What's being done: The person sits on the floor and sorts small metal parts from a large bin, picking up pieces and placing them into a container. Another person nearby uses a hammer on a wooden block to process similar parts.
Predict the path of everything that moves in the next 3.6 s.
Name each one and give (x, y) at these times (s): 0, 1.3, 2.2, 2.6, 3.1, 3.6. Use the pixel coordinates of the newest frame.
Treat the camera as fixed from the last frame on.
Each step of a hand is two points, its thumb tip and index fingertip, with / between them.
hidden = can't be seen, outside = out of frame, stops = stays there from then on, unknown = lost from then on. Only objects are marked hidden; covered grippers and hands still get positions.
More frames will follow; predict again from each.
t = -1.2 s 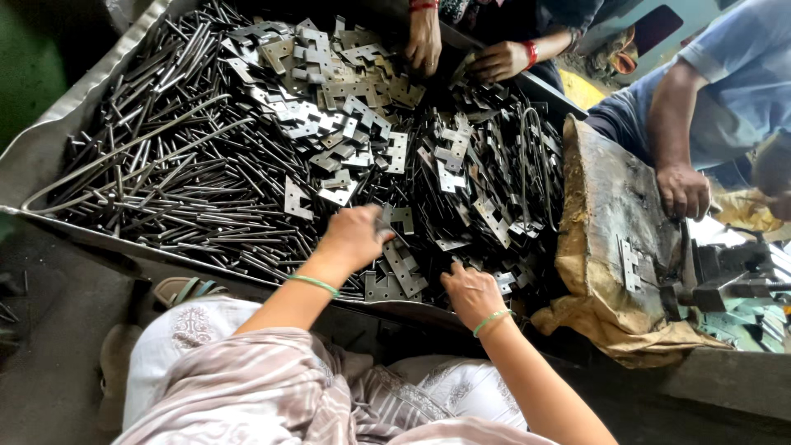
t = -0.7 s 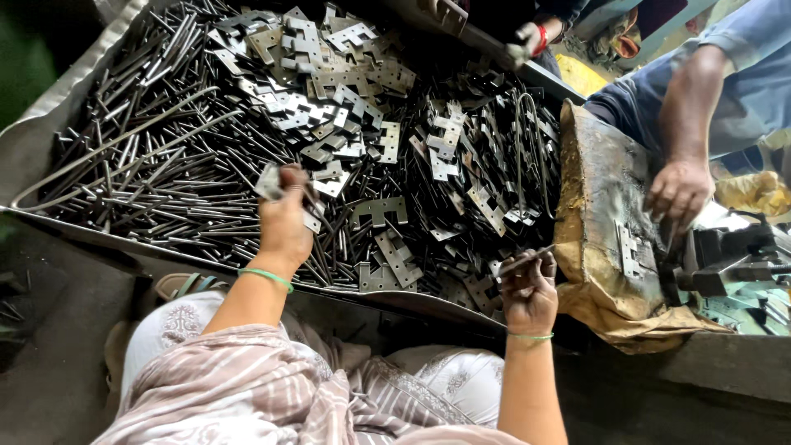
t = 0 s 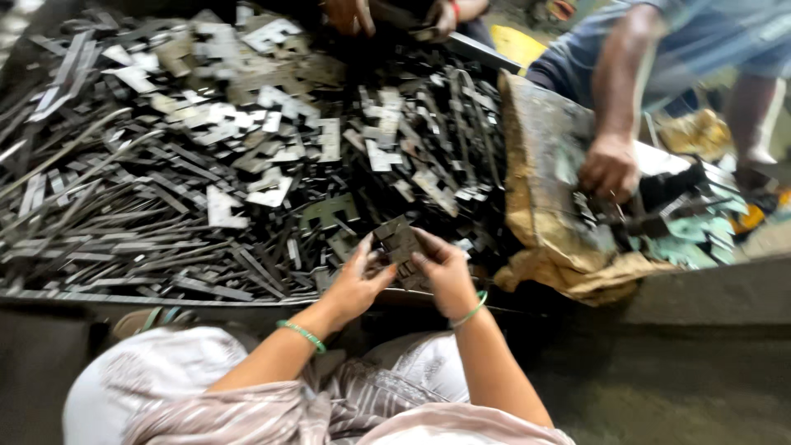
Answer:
notched steel hinge plate: (391, 245) (218, 176) (280, 205) (344, 272) (335, 279) (472, 220)
dark steel hinge plate: (409, 260) (438, 212) (437, 250) (355, 278) (344, 278) (470, 237)
left hand: (384, 267)/(385, 242) (251, 199)/(254, 170) (291, 210)/(293, 200) (322, 247)/(351, 246) (323, 252)/(353, 252) (293, 244)/(285, 219)
right hand: (416, 258)/(411, 226) (444, 225)/(444, 210) (434, 262)/(436, 243) (380, 282)/(369, 249) (371, 303)/(341, 290) (476, 254)/(472, 223)

